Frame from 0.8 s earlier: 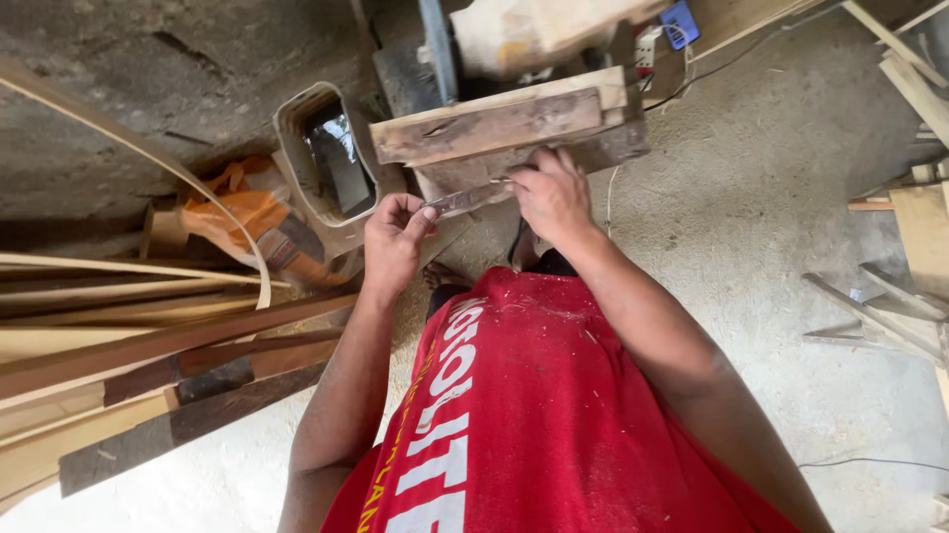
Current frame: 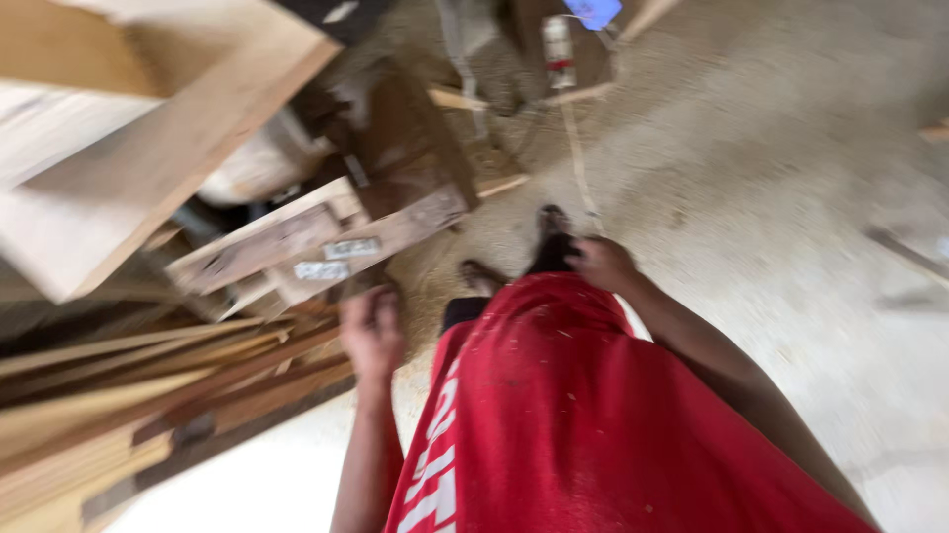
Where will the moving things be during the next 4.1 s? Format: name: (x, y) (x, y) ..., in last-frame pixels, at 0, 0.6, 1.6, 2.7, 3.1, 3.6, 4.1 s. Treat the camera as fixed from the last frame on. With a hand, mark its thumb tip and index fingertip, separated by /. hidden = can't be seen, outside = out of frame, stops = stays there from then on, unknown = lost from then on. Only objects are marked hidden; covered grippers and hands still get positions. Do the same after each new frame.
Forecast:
grey grinding wheel: hidden hidden hidden (236, 173) (182, 192) stops
left hand: (386, 296)/(385, 286) (520, 276)/(520, 265) (214, 235)/(202, 250) (157, 121)/(202, 120) (149, 229)/(178, 237) (315, 276)/(317, 261) (208, 303)/(203, 296)
right hand: (553, 250)/(559, 233) (555, 244)/(559, 231) (462, 240)/(452, 224) (291, 261)/(264, 211) (289, 254)/(263, 206) (289, 264)/(260, 214) (307, 256)/(272, 218)

